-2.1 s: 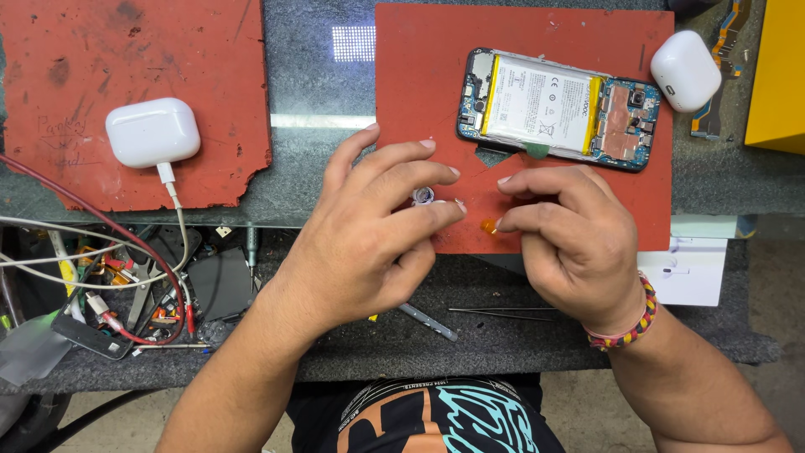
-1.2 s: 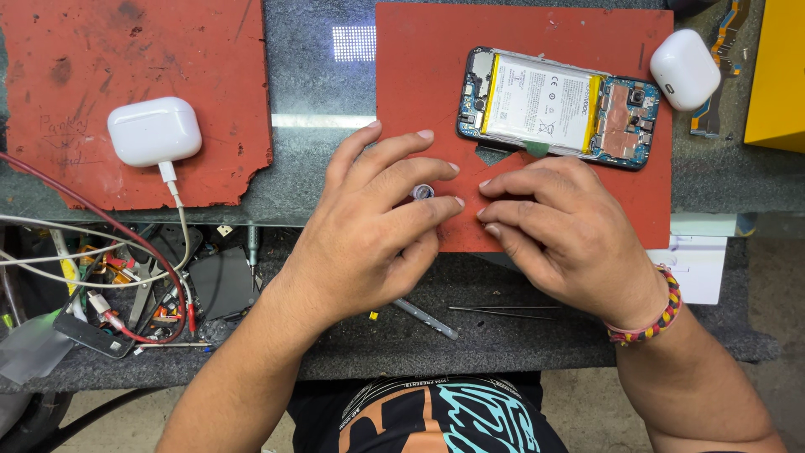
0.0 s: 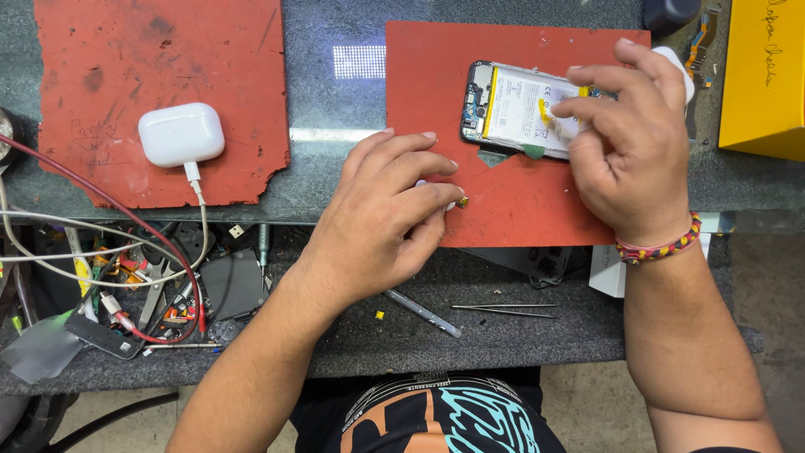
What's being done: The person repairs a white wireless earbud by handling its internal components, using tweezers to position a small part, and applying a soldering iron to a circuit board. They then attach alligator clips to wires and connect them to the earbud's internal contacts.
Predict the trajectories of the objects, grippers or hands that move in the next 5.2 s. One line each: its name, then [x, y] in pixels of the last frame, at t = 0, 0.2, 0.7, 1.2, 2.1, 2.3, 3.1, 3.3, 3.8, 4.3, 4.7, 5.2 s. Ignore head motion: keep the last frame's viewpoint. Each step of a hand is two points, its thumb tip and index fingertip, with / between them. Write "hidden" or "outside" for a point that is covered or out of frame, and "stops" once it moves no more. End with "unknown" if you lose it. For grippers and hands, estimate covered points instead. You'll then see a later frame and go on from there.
white wireless earbud: [436, 195] [437, 195] [438, 195] [437, 196] [436, 198] [436, 199] [446, 211] [446, 211] [435, 205] stops
left hand: [438, 211]/[453, 198] [441, 214]/[455, 201] [440, 215]/[455, 202] [441, 214]/[455, 203] [438, 216]/[452, 203] [438, 217]/[452, 204] [430, 208]/[444, 195] [433, 213]/[450, 200] [446, 233]/[448, 210] [357, 184]/[358, 163] outside [9, 349]/[19, 335]
right hand: [587, 130]/[561, 119] [588, 133]/[560, 120] [584, 137]/[565, 119] [577, 139]/[559, 124] [593, 141]/[555, 138] [601, 152]/[571, 157] [556, 148]/[574, 145] [555, 145]/[572, 140] [486, 257]/[480, 224] [483, 253]/[483, 222] [486, 239]/[484, 214] [485, 236]/[486, 217]

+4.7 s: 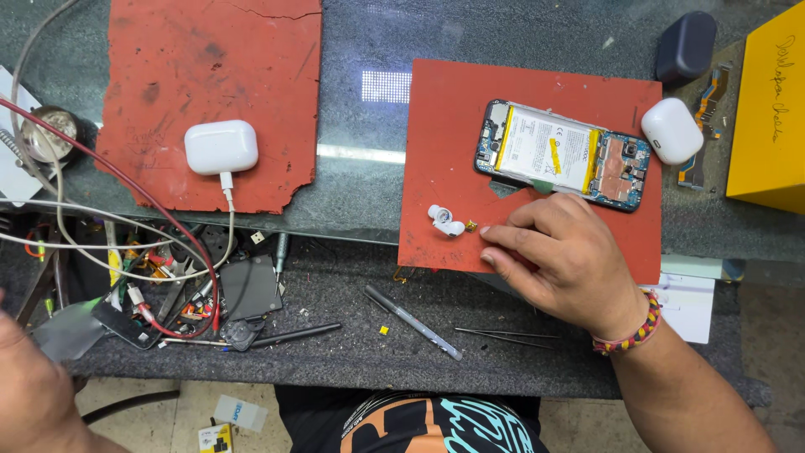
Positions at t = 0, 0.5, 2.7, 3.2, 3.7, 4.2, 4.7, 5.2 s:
left hand: [13, 317]/[18, 302] [34, 332]/[43, 320] [24, 340]/[34, 329] [24, 338]/[34, 327] [22, 338]/[36, 322] [24, 340]/[42, 317] [27, 343]/[58, 328] [119, 332]/[112, 324]

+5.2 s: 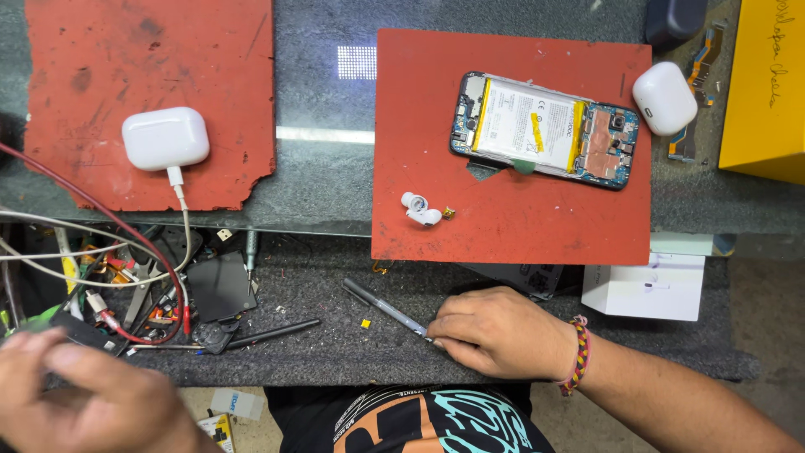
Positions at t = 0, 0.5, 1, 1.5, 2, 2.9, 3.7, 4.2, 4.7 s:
metal tweezers: hidden hidden [495, 328] [519, 332] [595, 340] [560, 283] [557, 279] [564, 274] [583, 249]
left hand: [87, 338]/[79, 330] [435, 242]/[436, 208] [432, 240]/[429, 211] [439, 258]/[425, 224] [435, 248]/[436, 224] [439, 251]/[442, 224] [439, 250]/[441, 223] [440, 249]/[441, 221] [443, 242]/[447, 207]
right hand: [444, 346]/[437, 336] [443, 348]/[435, 335] [482, 335]/[471, 317] [490, 338]/[495, 325] [528, 334]/[536, 324] [487, 257]/[498, 242] [485, 257]/[494, 243] [489, 250]/[501, 235] [520, 228]/[518, 211]

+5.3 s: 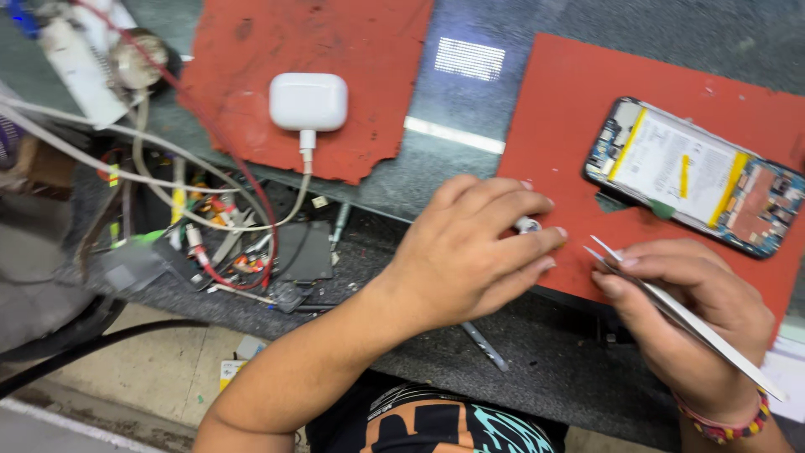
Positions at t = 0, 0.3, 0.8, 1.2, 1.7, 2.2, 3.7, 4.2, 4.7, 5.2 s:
white wireless earbud: [528, 226] [531, 227] [532, 227] [539, 234] [545, 239] stops
metal tweezers: [686, 317] [687, 315] [669, 310] [687, 312] [732, 339] [546, 339] [533, 328] stops
black soldering iron: hidden hidden hidden hidden hidden hidden hidden hidden [179, 347] [684, 406]
left hand: [545, 264]/[556, 233] [542, 268]/[551, 238] [538, 268]/[546, 240] [539, 270]/[553, 224] [532, 278]/[551, 200] [529, 278]/[552, 210] unknown
right hand: [617, 285]/[631, 266] [602, 293]/[621, 272] [579, 294]/[602, 273] [599, 289]/[624, 262] [628, 311]/[696, 282] [521, 367]/[526, 340] [520, 350]/[521, 323] [519, 350]/[516, 320] [516, 364]/[522, 341] [568, 377]/[635, 391]

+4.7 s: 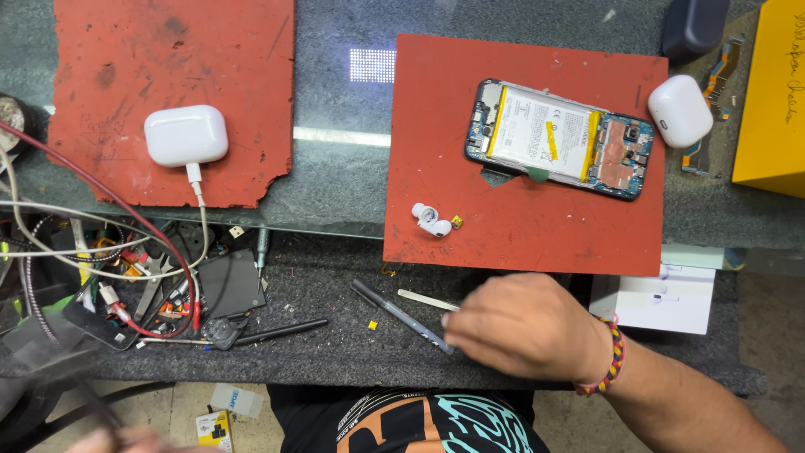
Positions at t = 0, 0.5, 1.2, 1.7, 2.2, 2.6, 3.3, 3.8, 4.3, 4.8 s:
white wireless earbud: [430, 220] [430, 220] [424, 212] [421, 206] [423, 209] [424, 210] [423, 211] [424, 212] [430, 222] [426, 219]
black soldering iron: [101, 409] [593, 344] [570, 315] [551, 312] stops
left hand: [161, 373]/[89, 383] [530, 414]/[512, 380] [449, 247]/[445, 219] [446, 248]/[449, 225] stops
right hand: [455, 343]/[454, 320] [499, 343]/[548, 341] [543, 308]/[531, 286] [511, 294]/[531, 288] [507, 298]/[522, 293] [506, 301]/[518, 293] [507, 300]/[519, 292] [505, 302]/[518, 292] [508, 294]/[524, 288] [508, 296]/[522, 287]

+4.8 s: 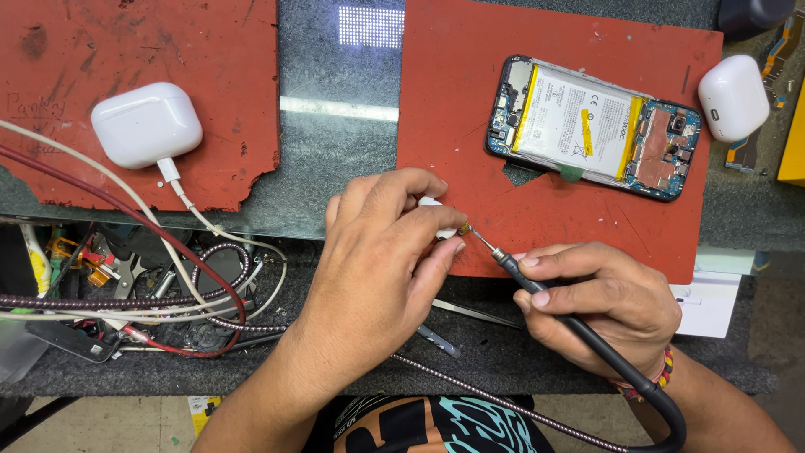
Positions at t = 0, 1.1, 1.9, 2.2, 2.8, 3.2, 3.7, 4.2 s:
white wireless earbud: [436, 218] [437, 216] [436, 217] [437, 214] [419, 194] [427, 188] stops
black soldering iron: [566, 317] [565, 315] [562, 318] [564, 314] [579, 295] [569, 296] [566, 295] [544, 290]
left hand: [457, 251]/[459, 226] [457, 251]/[458, 223] [449, 248]/[455, 226] [448, 246]/[453, 219] [432, 234]/[444, 211] [442, 231]/[445, 204] [445, 249]/[460, 222] [497, 346]/[546, 334]
right hand: [522, 299]/[539, 292] [519, 299]/[534, 290] [515, 301]/[533, 295] [520, 296]/[543, 289] [534, 286]/[557, 273] [518, 281]/[548, 273] [511, 286]/[544, 275] [510, 283]/[536, 261]

